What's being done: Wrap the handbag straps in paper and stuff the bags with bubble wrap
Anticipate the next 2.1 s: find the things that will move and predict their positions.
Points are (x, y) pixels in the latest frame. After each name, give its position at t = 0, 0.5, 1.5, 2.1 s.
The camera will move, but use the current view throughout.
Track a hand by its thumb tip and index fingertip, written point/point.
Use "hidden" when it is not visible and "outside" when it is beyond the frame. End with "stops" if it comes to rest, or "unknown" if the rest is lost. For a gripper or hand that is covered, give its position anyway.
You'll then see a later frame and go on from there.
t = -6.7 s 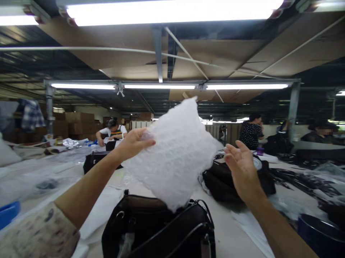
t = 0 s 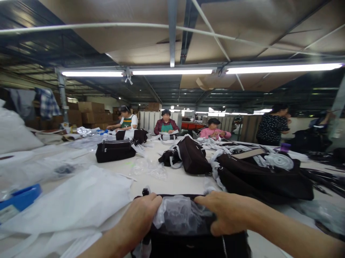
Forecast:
bubble wrap sheet: (181, 215) (164, 212) (189, 203) (162, 220)
black handbag: (189, 237) (183, 235) (178, 224) (166, 222)
left hand: (144, 212)/(158, 212) (139, 217)/(145, 221) (145, 204)/(147, 217) (149, 207)/(158, 209)
right hand: (216, 230)/(201, 208) (171, 218)/(168, 207) (142, 206)/(138, 210) (169, 207)/(160, 210)

